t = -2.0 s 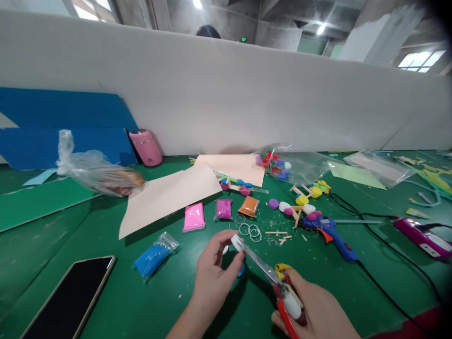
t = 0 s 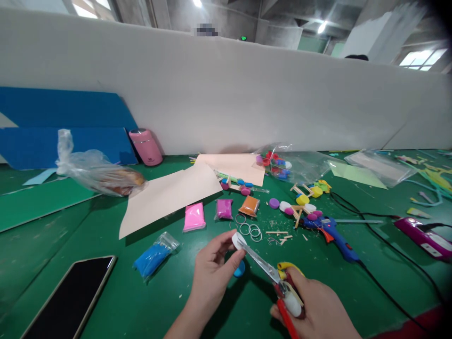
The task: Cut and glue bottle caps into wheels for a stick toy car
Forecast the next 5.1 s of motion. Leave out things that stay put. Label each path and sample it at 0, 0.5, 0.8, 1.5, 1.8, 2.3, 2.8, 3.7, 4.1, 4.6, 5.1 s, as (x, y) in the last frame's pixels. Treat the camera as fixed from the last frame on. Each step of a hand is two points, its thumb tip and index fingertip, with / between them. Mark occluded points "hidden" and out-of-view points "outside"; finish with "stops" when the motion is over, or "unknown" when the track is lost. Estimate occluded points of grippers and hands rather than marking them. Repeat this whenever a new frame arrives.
white bottle cap: (238, 241) (241, 243) (237, 242) (237, 242) (238, 244) (239, 244) (210, 231) (221, 237) (203, 230) (219, 233) (226, 248)
scissors with red and yellow handles: (280, 283) (279, 283) (283, 275) (280, 284) (278, 281) (278, 280) (296, 267) (288, 264) (290, 265) (289, 246) (294, 250)
left hand: (239, 248)/(235, 231) (241, 251)/(237, 233) (239, 248)/(233, 232) (239, 248)/(234, 233) (239, 250)/(235, 235) (237, 250)/(234, 234) (213, 231)/(204, 222) (222, 241)/(216, 226) (202, 227)/(203, 228) (220, 235)/(219, 230) (224, 251)/(224, 244)
right hand: (272, 303)/(279, 288) (270, 299)/(278, 289) (274, 295)/(281, 287) (275, 307)/(280, 291) (273, 305)/(278, 287) (271, 300)/(279, 290) (297, 276)/(299, 271) (273, 269)/(265, 255) (289, 291)/(281, 270) (285, 268)/(279, 253) (235, 277)/(230, 261)

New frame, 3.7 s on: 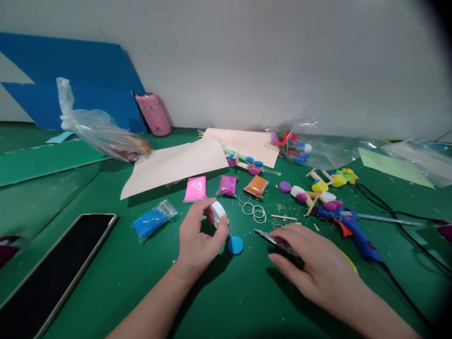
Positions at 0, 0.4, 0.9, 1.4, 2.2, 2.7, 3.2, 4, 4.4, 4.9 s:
white bottle cap: (218, 212) (197, 200) (216, 207) (222, 224) (230, 231) (234, 234) (233, 235) (229, 229) stops
scissors with red and yellow handles: (291, 251) (294, 252) (296, 233) (302, 239) stops
blue bottle cap: (235, 245) (235, 245) (235, 245) (232, 245) (246, 234) (240, 233) (240, 234) (234, 226) (234, 229) (233, 232)
left hand: (218, 216)/(213, 199) (195, 197)/(197, 198) (216, 209)/(216, 203) (220, 227)/(221, 219) (226, 237)/(229, 221) (228, 242)/(237, 222) (226, 243)/(237, 222) (231, 234)/(236, 222) (229, 228)/(234, 230) (231, 233)/(235, 229)
right hand: (272, 253)/(265, 237) (287, 279)/(281, 256) (286, 255)/(282, 238) (229, 254)/(225, 238) (244, 245)/(237, 229) (238, 243)/(233, 221) (236, 247)/(233, 222) (234, 233)/(228, 217) (229, 242)/(223, 216) (227, 245)/(222, 222)

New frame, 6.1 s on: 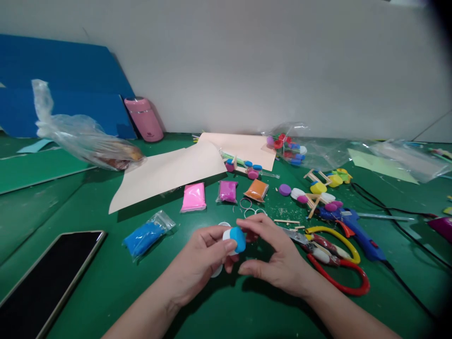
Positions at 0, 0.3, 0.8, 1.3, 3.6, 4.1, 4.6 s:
white bottle cap: (228, 239) (227, 238) (238, 248) (238, 247) hidden (228, 224) (282, 215)
blue bottle cap: (238, 239) (237, 238) (246, 248) (247, 247) (261, 265) stops
blue hot glue gun: (350, 220) (350, 220) (350, 220) (350, 220) (350, 220) (368, 211) (377, 218)
left hand: (236, 239)/(240, 240) (235, 238)/(238, 239) (240, 254)/(244, 239) (238, 251)/(242, 242) unknown
right hand: (235, 270)/(231, 221) (236, 266)/(232, 221) (241, 255)/(228, 232) (241, 255)/(230, 233) (353, 225)/(354, 216) (361, 224)/(359, 218) (367, 235)/(363, 225)

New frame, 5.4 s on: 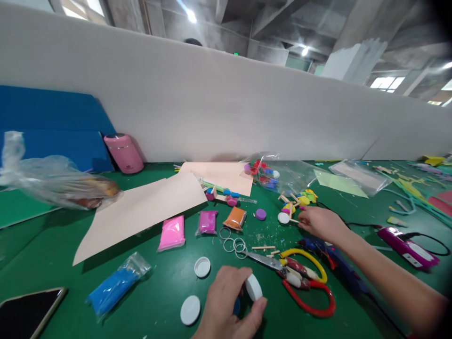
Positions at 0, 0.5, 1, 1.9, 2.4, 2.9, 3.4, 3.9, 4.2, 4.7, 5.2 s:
white bottle cap: (254, 288) (254, 289) (256, 292) (255, 290) (254, 288) (252, 286) (254, 289) (253, 283) (256, 285) (260, 287) (217, 261)
blue hot glue gun: (331, 253) (331, 253) (331, 253) (331, 253) (331, 253) (331, 253) (331, 253) (331, 253) (332, 258) (319, 261) (267, 276)
stick toy car with white and magenta wheels: (293, 218) (274, 206) (272, 191) stops
clear plastic bag of colored bottle caps: (273, 174) (273, 174) (273, 174) (273, 174) (276, 164) (246, 158) (251, 166) stops
left hand: (252, 298)/(251, 272) (254, 296)/(250, 272) (256, 300)/(251, 276) (255, 298)/(254, 274) (254, 298)/(250, 274) (253, 296)/(249, 272) (254, 300)/(251, 277) (251, 291)/(250, 269) (255, 292)/(254, 268) (258, 297)/(255, 273) (216, 266)/(215, 248)
right hand: (294, 220)/(299, 222) (272, 210)/(274, 209) (268, 196)/(268, 191) (280, 185)/(282, 179) (283, 151)/(284, 149) (241, 141)/(241, 139) (266, 167)/(266, 158) (339, 260)/(342, 252) (336, 267)/(335, 254) (336, 261)/(328, 271) (288, 274)/(279, 268)

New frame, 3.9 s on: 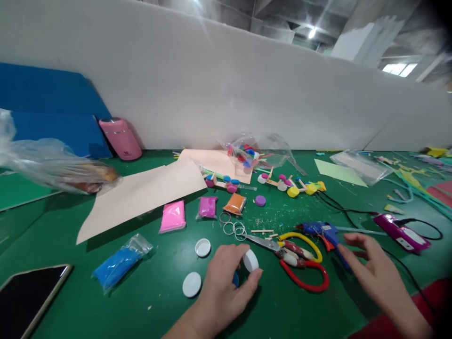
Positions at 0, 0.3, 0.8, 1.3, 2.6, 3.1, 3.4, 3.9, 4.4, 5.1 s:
white bottle cap: (251, 261) (253, 262) (257, 264) (216, 240) (219, 245) (221, 246) stops
blue hot glue gun: (327, 234) (328, 236) (323, 229) (280, 236) (276, 241) (276, 241) (276, 240) (278, 238) (276, 235) (276, 234)
left hand: (249, 267)/(248, 248) (252, 269)/(251, 247) (255, 272)/(252, 251) (215, 244)/(214, 229) (218, 253)/(218, 234) (220, 253)/(220, 234) stops
right hand: (334, 241)/(337, 234) (330, 249)/(330, 238) (331, 242)/(323, 250) (284, 253)/(276, 248) (278, 261)/(272, 256) (278, 259)/(271, 254) (280, 259)/(275, 256) (279, 258)/(273, 254) (277, 254)/(270, 246) (276, 254)/(271, 249)

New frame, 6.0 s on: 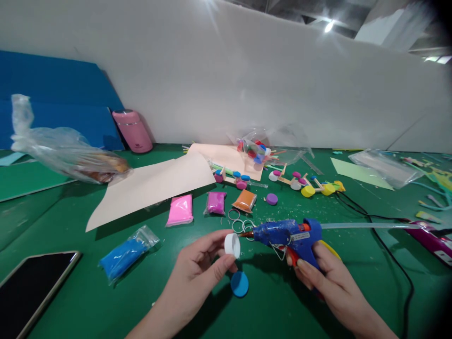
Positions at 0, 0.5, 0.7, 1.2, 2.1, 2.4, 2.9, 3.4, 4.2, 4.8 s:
blue hot glue gun: (295, 236) (294, 237) (295, 238) (297, 241) (296, 244) (296, 244) (295, 244) (298, 247) (297, 244) (299, 249)
right hand: (293, 258)/(290, 257) (292, 259)/(289, 260) (293, 262)/(287, 262) (295, 263)/(288, 262) (295, 268)/(286, 265) (295, 267)/(287, 265) (295, 267)/(287, 264) (296, 271)/(286, 264) (296, 269)/(287, 264) (298, 275)/(287, 267)

